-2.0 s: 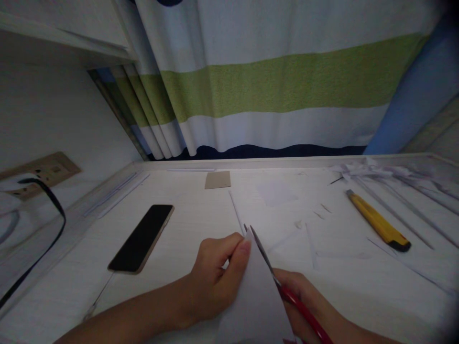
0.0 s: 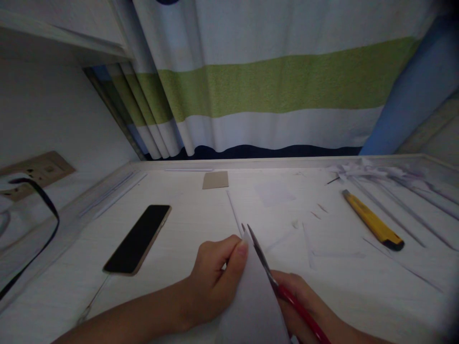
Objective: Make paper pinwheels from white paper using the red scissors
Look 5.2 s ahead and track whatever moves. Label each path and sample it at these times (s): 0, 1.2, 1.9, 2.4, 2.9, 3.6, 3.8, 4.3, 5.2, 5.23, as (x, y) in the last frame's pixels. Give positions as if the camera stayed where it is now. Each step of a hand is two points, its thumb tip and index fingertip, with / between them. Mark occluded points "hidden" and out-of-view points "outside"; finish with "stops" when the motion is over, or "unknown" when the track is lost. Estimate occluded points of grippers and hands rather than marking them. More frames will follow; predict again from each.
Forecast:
red-handled scissors: (278, 289) (277, 284) (280, 262) (260, 261) (286, 254) (287, 263) (287, 262) (292, 252) (272, 220) (271, 220)
folded white paper square: (254, 296) hidden (252, 290) (192, 250) (231, 253) (256, 281) (257, 281) (253, 275) (226, 220) (225, 218)
right hand: (251, 304)/(260, 318) (249, 292)/(271, 312) (263, 262)/(274, 283) (253, 273)/(250, 273) (262, 267)/(272, 257) (266, 264)/(274, 256) (265, 265)/(274, 258) (268, 255)/(276, 249) (275, 225)/(273, 220) (274, 226)/(274, 220)

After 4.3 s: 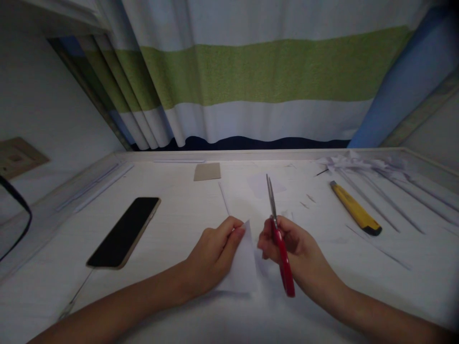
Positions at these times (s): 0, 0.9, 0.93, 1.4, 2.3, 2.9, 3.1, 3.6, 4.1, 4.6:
red-handled scissors: (280, 241) (259, 207) (258, 208) (253, 211) (227, 173) stops
folded white paper square: (242, 265) (216, 212) (215, 210) (208, 204) (228, 168) (225, 152) (226, 155) (228, 162) (228, 173) (228, 174)
left hand: (244, 232)/(246, 244) (218, 194)/(218, 201) (217, 193)/(217, 198) (212, 186)/(212, 191) (229, 146)/(233, 151) (222, 149)/(227, 148) (215, 139)/(229, 143) (224, 160)/(231, 151) (228, 167)/(233, 161) (227, 168)/(234, 161)
right hand: (257, 245)/(265, 238) (265, 216)/(263, 211) (264, 217)/(264, 212) (262, 216)/(267, 212) (238, 175)/(239, 162) (244, 149)/(232, 138) (251, 154)/(234, 143) (242, 159)/(234, 149) (233, 168)/(237, 165) (233, 167)/(235, 166)

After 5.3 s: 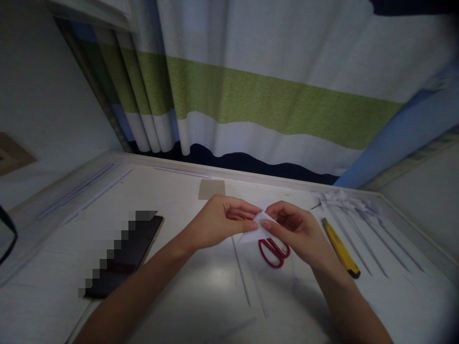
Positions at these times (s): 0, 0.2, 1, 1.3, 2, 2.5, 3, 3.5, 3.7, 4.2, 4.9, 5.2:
folded white paper square: (258, 227) (259, 228) (260, 238) (260, 238) (261, 240) (261, 240) (262, 241) (261, 240) (256, 236) (252, 229) (248, 225) (248, 225)
left hand: (261, 228)/(264, 213) (260, 228)/(263, 214) (258, 234)/(245, 215) (259, 234)/(244, 216) (261, 236)/(247, 220) (261, 237)/(248, 219) (261, 237)/(248, 219) (259, 237)/(246, 218) (255, 233)/(242, 215) (251, 228)/(238, 210) (245, 221)/(231, 205) (245, 220)/(231, 204)
right hand: (262, 223)/(265, 220) (262, 223)/(265, 219) (262, 223)/(263, 226) (262, 224)/(262, 225) (261, 223)/(264, 228) (261, 223)/(264, 230) (261, 223)/(266, 231) (260, 224)/(266, 230) (260, 225)/(264, 228) (259, 224)/(260, 226) stops

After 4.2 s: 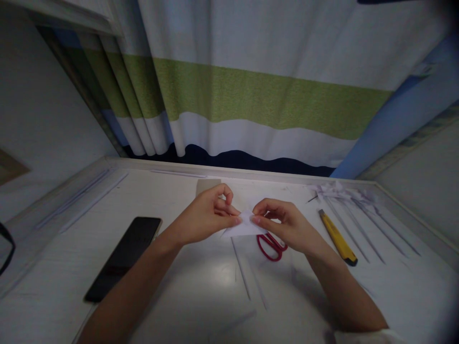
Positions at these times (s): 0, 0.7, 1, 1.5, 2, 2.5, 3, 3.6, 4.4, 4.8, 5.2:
red-handled scissors: (269, 245) (269, 245) (269, 245) (269, 245) (269, 245) (269, 245) (262, 232) (295, 196) (273, 225) (269, 228) (267, 229)
folded white paper square: (245, 225) (241, 220) (242, 220) (249, 207) (250, 204) (233, 187) (235, 194) (243, 186) (227, 189) (226, 192) (226, 193)
left hand: (244, 223)/(231, 207) (238, 217)/(224, 202) (237, 216)/(223, 201) (240, 209)/(228, 200) (240, 205)/(232, 209) (241, 188)/(242, 194) (241, 194)/(239, 199) (251, 189)/(255, 187) (227, 179)/(243, 197) (229, 183)/(243, 208) (230, 182)/(245, 212)
right hand: (252, 219)/(254, 221) (253, 219)/(253, 222) (253, 218)/(252, 221) (264, 209)/(264, 210) (265, 205)/(265, 206) (266, 209)/(263, 205) (264, 238)/(264, 232) (282, 195)/(276, 193) (265, 228)/(254, 228) (263, 232)/(254, 234) (259, 235)/(253, 233)

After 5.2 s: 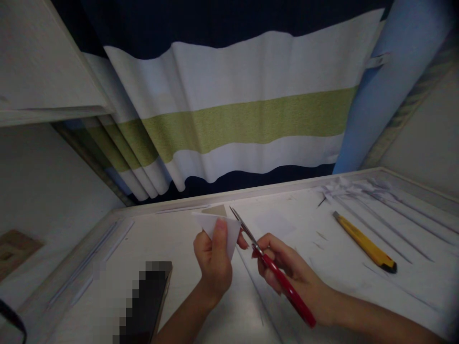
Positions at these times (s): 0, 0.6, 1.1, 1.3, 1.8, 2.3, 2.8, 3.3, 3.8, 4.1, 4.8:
red-handled scissors: (268, 264) (268, 272) (267, 276) (266, 279) (266, 282) (267, 281) (271, 277) (267, 240) (269, 231) (269, 231) (269, 237)
folded white paper square: (222, 230) (218, 244) (213, 250) (212, 251) (214, 251) (213, 250) (214, 247) (218, 235) (214, 212) (228, 214) (233, 214)
left hand: (223, 218)/(244, 246) (220, 228)/(239, 248) (216, 234)/(235, 253) (216, 235)/(235, 258) (218, 237)/(236, 264) (215, 240)/(234, 263) (216, 235)/(238, 252) (217, 224)/(234, 219) (193, 200)/(229, 203) (222, 204)/(242, 205) (234, 208)/(249, 218)
right hand: (263, 272)/(259, 267) (261, 296)/(261, 276) (264, 301)/(258, 278) (266, 305)/(257, 282) (261, 309)/(259, 282) (266, 308)/(261, 285) (266, 289)/(264, 279) (258, 245)/(262, 244) (269, 231)/(269, 225) (267, 230)/(273, 233) (268, 232)/(273, 234)

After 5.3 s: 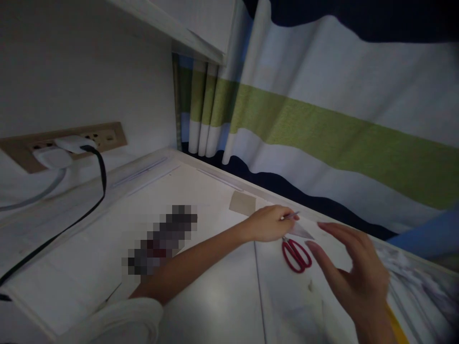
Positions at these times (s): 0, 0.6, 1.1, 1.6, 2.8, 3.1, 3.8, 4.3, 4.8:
folded white paper square: (296, 225) (285, 217) (290, 218) (296, 226) (300, 229) (302, 224) (304, 222) (306, 222) (309, 225)
left hand: (296, 220)/(302, 226) (294, 212)/(299, 210) (302, 215)/(302, 211) (301, 202)/(305, 223) (306, 221)/(305, 221) (304, 217)/(302, 218) (305, 213)/(300, 217) (290, 194)/(290, 207) (298, 205)/(292, 202)
right hand: (311, 243)/(318, 228) (318, 249)/(302, 234) (323, 248)/(312, 238) (314, 252)/(326, 257) (322, 228)/(314, 241) (325, 222)/(314, 236) (327, 225)/(316, 238) stops

